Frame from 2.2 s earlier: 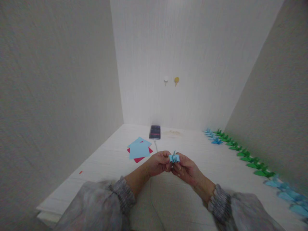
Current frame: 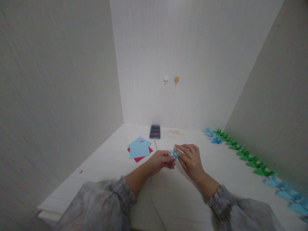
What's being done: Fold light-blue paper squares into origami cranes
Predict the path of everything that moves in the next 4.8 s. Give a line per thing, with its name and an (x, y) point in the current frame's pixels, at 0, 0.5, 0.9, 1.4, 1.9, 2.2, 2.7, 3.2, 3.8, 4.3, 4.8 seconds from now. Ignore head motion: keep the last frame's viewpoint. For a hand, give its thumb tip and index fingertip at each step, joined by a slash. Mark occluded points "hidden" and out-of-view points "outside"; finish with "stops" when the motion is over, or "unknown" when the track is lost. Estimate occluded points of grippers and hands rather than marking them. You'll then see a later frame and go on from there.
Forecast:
left hand: (173, 157)/(173, 160) (173, 156)/(174, 160) (172, 156)/(170, 159) (171, 155)/(170, 158) (171, 155)/(169, 158) (168, 149)/(171, 156) (172, 155)/(168, 149) (172, 156)/(171, 149) (172, 154)/(169, 147) (174, 160)/(170, 148) (173, 162)/(169, 149)
right hand: (178, 156)/(174, 150) (180, 154)/(175, 149) (180, 154)/(175, 150) (181, 153)/(176, 150) (180, 153)/(177, 148) (181, 153)/(176, 147) (180, 152)/(177, 146) (180, 153)/(177, 151) (181, 154)/(179, 148) (178, 154)/(178, 157) (177, 154)/(177, 157)

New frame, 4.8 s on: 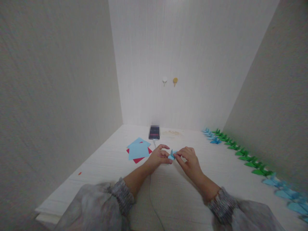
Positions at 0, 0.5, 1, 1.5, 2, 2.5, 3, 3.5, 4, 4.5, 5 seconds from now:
light-blue origami crane: (172, 155) (174, 154) (203, 145) (221, 148) (220, 145) stops
left hand: (173, 163)/(169, 149) (174, 164)/(170, 149) (172, 157)/(171, 152) (175, 162)/(173, 160) (175, 163)/(174, 162) (175, 164)/(174, 162) (176, 164)/(174, 163) (176, 164)/(174, 162) (176, 163)/(174, 162) (173, 161)/(172, 161) (153, 154)/(149, 151)
right hand: (176, 155)/(176, 157) (178, 154)/(178, 155) (208, 144)/(207, 144) (227, 148)/(225, 149) (225, 145)/(223, 146) (225, 145)/(223, 146) (224, 146)/(223, 146) (226, 147)/(226, 145) (194, 144)/(193, 145) (174, 155)/(173, 158) (170, 160)/(172, 163)

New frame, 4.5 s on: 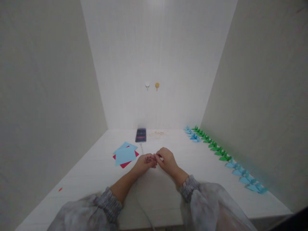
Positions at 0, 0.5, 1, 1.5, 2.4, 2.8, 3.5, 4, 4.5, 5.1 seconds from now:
light-blue paper square: (125, 155) (124, 154) (124, 154) (132, 145) (155, 155) (155, 156) (156, 163) (157, 158) stops
left hand: (157, 161)/(156, 161) (139, 157)/(135, 154) (134, 157)/(135, 153) (130, 148)/(131, 140) (150, 153)/(151, 154) (145, 149)/(148, 147) (154, 160)/(152, 153) (153, 156)/(149, 147) (153, 156)/(150, 148) (153, 155)/(150, 152)
right hand: (156, 155)/(157, 158) (154, 160)/(156, 163) (153, 162)/(155, 166) (154, 161)/(155, 164) (158, 155)/(155, 151) (159, 156)/(157, 152) (158, 155)/(155, 153) (158, 153)/(157, 156) stops

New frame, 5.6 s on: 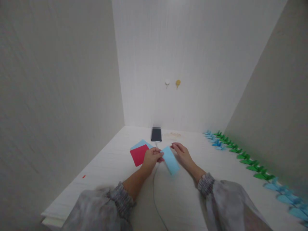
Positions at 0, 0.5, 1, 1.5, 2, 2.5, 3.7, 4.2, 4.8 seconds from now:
light-blue paper square: (170, 160) (170, 164) (170, 164) (174, 167) (177, 169) (176, 168) (177, 170) (179, 172) (175, 167)
left hand: (165, 152)/(162, 152) (166, 155)/(162, 154) (166, 155)/(162, 154) (169, 157)/(166, 156) (172, 159)/(170, 157) (172, 160)/(169, 157) (170, 156)/(170, 158) (172, 159)/(170, 161) (169, 156)/(167, 159)
right hand: (175, 146)/(172, 144) (162, 136)/(160, 132) (164, 134)/(163, 130) (174, 154)/(170, 158) (174, 158)/(174, 161) (174, 158)/(174, 160) (174, 157)/(174, 160) (176, 155)/(175, 161) (174, 157)/(175, 164)

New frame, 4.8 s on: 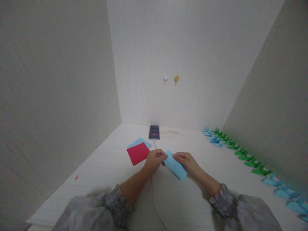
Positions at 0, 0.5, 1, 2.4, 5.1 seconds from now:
light-blue paper square: (175, 166) (172, 165) (168, 153) (167, 163) (175, 166)
left hand: (168, 154)/(166, 157) (167, 153)/(166, 155) (161, 147)/(160, 148) (171, 157)/(169, 153) (168, 165)/(168, 168)
right hand: (173, 155)/(174, 162) (173, 158)/(175, 164) (179, 150)/(176, 154) (174, 154)/(174, 158) (180, 163)/(182, 163)

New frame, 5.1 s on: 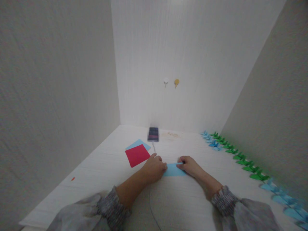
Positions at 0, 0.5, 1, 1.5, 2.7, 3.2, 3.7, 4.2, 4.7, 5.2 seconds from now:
light-blue paper square: (173, 169) (173, 174) (170, 160) (172, 161) (173, 168) (174, 162) (173, 161) (173, 161) (175, 161) (176, 162)
left hand: (167, 168)/(166, 171) (173, 164)/(170, 156) (166, 154)/(166, 156) (168, 158)/(167, 157) (172, 164)/(171, 166) (171, 162)/(168, 161) (170, 160)/(168, 158) (170, 159)/(169, 159) (170, 159)/(170, 160) (171, 162)/(170, 161)
right hand: (178, 166)/(180, 166) (177, 168)/(179, 167) (172, 160)/(170, 162) (173, 161)/(169, 157) (173, 160)/(170, 161) (176, 158)/(174, 159) (177, 159)/(175, 159) (176, 158)/(172, 158) (178, 156)/(174, 154) (179, 155)/(175, 156)

